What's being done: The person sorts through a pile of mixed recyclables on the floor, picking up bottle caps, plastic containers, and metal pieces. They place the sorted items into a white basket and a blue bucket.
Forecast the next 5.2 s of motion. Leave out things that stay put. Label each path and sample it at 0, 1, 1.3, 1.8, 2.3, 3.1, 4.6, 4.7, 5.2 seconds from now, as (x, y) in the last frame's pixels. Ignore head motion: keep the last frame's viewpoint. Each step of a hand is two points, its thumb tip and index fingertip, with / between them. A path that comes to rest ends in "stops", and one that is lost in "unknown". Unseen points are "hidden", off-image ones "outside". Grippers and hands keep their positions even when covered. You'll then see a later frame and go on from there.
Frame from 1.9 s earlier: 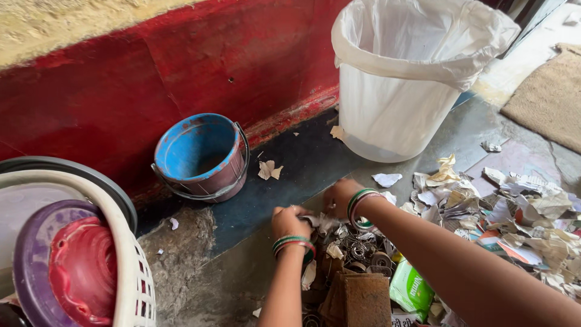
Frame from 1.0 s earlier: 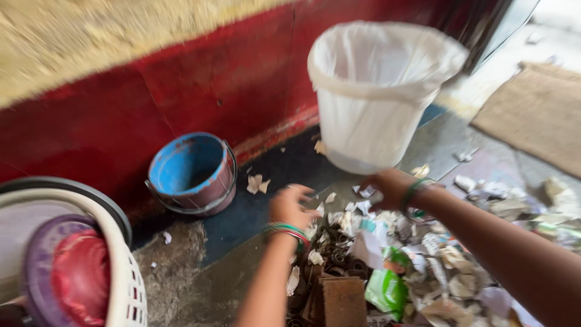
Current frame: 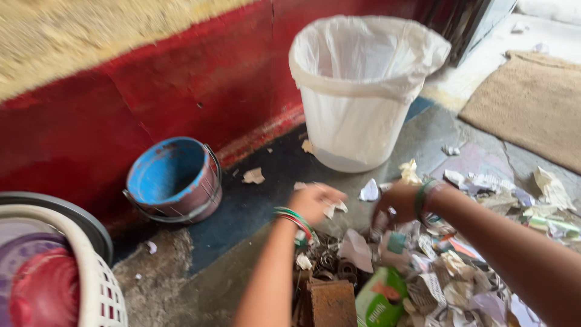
small blue bucket: (174, 181) (174, 181) (174, 181) (174, 181) (174, 181) (174, 181) (294, 262) (293, 255) (275, 263)
rusty square metal plate: (333, 304) (333, 304) (333, 304) (333, 304) (333, 304) (333, 304) (381, 310) stops
left hand: (338, 196)/(336, 201) (356, 219)/(364, 213) outside/(429, 319) outside/(352, 303) (264, 282)/(247, 273) (319, 302)/(290, 287) outside/(326, 326) (306, 307)/(310, 284) (295, 307)/(301, 299)
right hand: (387, 228)/(371, 225) (401, 224)/(411, 220) outside/(504, 322) outside (303, 289)/(289, 273) (313, 292)/(307, 260) outside/(397, 286) outside/(398, 289) outside/(403, 284)

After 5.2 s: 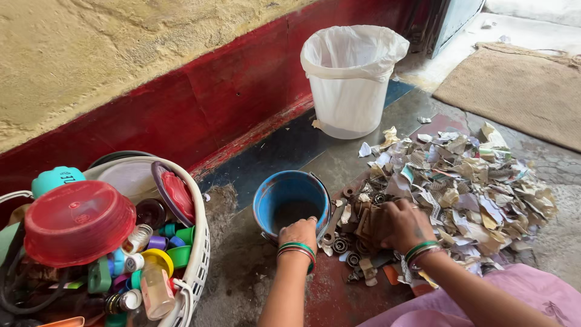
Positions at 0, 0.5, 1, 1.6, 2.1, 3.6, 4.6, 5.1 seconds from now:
rusty square metal plate: (372, 224) (307, 185) (300, 198) (292, 213) (292, 213) hidden hidden hidden
rusty square metal plate: hidden (366, 218) (366, 218) (366, 218) (381, 214) hidden hidden (284, 221)
left hand: (308, 228)/(312, 225) (274, 194)/(268, 184) (266, 206)/(265, 185) (265, 200)/(265, 186) (377, 233)/(363, 201) (275, 211)/(277, 211) (279, 211)/(280, 206) (327, 190)/(329, 179)
right hand: (384, 243)/(383, 206) (312, 178)/(317, 171) (287, 213)/(283, 208) (294, 199)/(287, 196) (383, 233)/(382, 193) (297, 204)/(301, 208) (297, 215)/(298, 211) (347, 192)/(344, 183)

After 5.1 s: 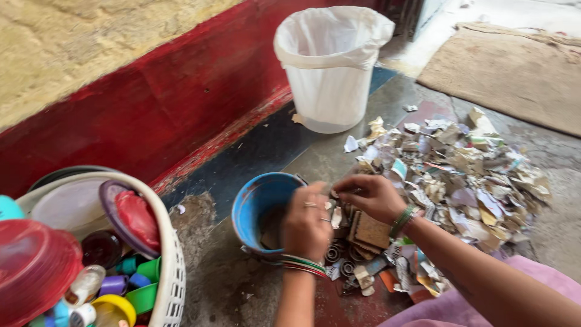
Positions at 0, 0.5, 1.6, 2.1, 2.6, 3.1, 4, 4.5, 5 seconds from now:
rusty square metal plate: (372, 231) (373, 221) (270, 194) (273, 206) (276, 217) (278, 228) (278, 228) hidden hidden
rusty square metal plate: hidden hidden hidden (367, 226) (367, 226) (367, 226) (364, 215) (266, 212) (267, 214)
left hand: (321, 200)/(322, 187) (369, 235)/(357, 209) (258, 205)/(250, 195) (262, 224)/(262, 226) (257, 209)/(263, 202) (333, 198)/(331, 191) (353, 210)/(345, 210) (251, 208)/(248, 205) (250, 223)/(238, 193)
right hand: (343, 197)/(338, 187) (372, 235)/(371, 197) (285, 187)/(286, 179) (285, 218)/(284, 217) (273, 210)/(268, 208) (356, 197)/(348, 190) (363, 237)/(366, 193) (276, 200)/(272, 192) (283, 202)/(282, 196)

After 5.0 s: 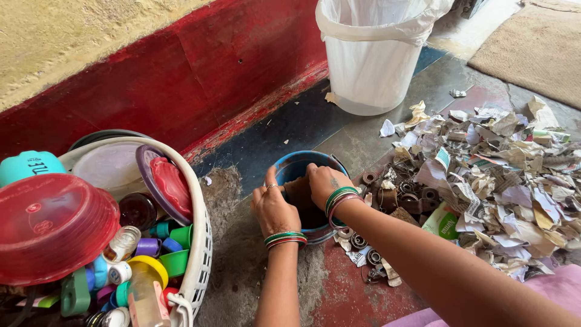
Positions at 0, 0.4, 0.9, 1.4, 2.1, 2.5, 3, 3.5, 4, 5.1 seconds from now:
rusty square metal plate: (298, 193) (303, 201) (308, 206) (316, 200) (316, 200) (316, 200) hidden hidden hidden hidden
rusty square metal plate: (404, 217) (404, 217) (404, 217) (404, 217) (400, 229) (413, 242) (323, 174) (309, 191) (313, 196) (323, 203)
left hand: (280, 200)/(271, 168) (280, 200)/(275, 171) (281, 198)/(285, 178) (290, 185)/(296, 177) (372, 186)/(374, 181) (371, 195)/(371, 193) (304, 170)/(304, 168) (292, 192)/(297, 200) (292, 188)/(299, 199) (404, 214)/(403, 204)
right hand: (316, 182)/(315, 176) (316, 186)/(315, 184) (313, 190)/(308, 187) (325, 172)/(314, 166) (408, 227)/(385, 205) (415, 233)/(404, 225) (338, 161)/(338, 151) (322, 186)/(320, 184) (326, 192)/(323, 187) (407, 220)/(401, 210)

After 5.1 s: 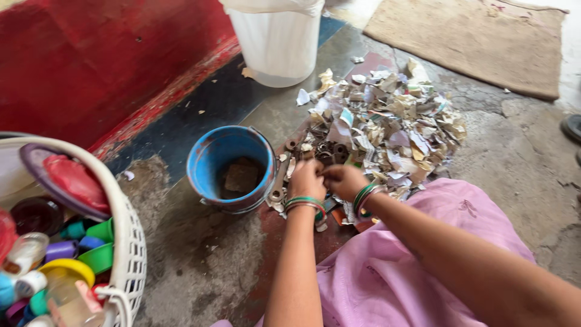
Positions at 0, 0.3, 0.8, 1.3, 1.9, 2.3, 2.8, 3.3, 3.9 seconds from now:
handful of metal bearings: (318, 177) (320, 191) (321, 182) (241, 155) (238, 172) hidden hidden hidden hidden
flat rusty metal strip: hidden (313, 179) (313, 179) (313, 179) (313, 179) (313, 179) (313, 179) (318, 184) (278, 137)
left hand: (321, 178)/(319, 170) (318, 207)/(313, 187) (324, 190)/(314, 167) (242, 159)/(229, 142) (229, 167)/(229, 161) (253, 158)/(246, 149) (320, 204)/(318, 192) (320, 205)/(315, 195) (265, 136)/(261, 131)
right hand: (326, 184)/(320, 176) (331, 201)/(322, 189) (328, 179)/(324, 177) (253, 165)/(248, 152) (250, 179)/(234, 166) (288, 165)/(279, 159) (337, 214)/(325, 202) (333, 193)/(327, 189) (291, 150)/(289, 141)

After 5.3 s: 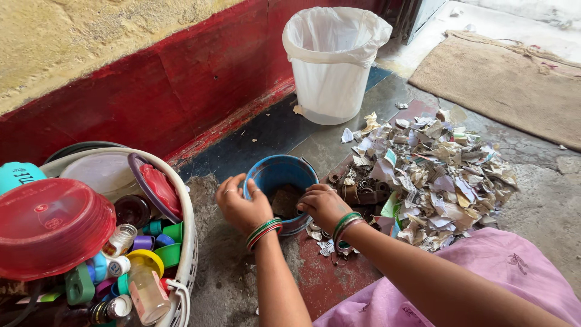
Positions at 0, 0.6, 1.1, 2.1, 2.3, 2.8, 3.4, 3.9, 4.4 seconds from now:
rusty metal chunk: (356, 193) (356, 193) (348, 189) (288, 183) (290, 183) hidden hidden hidden hidden
left hand: (246, 179)/(243, 174) (352, 191)/(353, 182) (342, 196)/(337, 187) (287, 176)/(281, 181) (293, 181)/(287, 185) (277, 193)/(279, 186) (306, 166)/(307, 161) (340, 218)/(341, 208) (353, 208)/(355, 204)
right hand: (298, 207)/(298, 204) (377, 196)/(370, 182) (359, 206)/(347, 189) (319, 194)/(312, 177) (322, 202)/(309, 182) (327, 205)/(308, 183) (354, 188)/(345, 174) (370, 212)/(362, 205) (368, 208)/(360, 191)

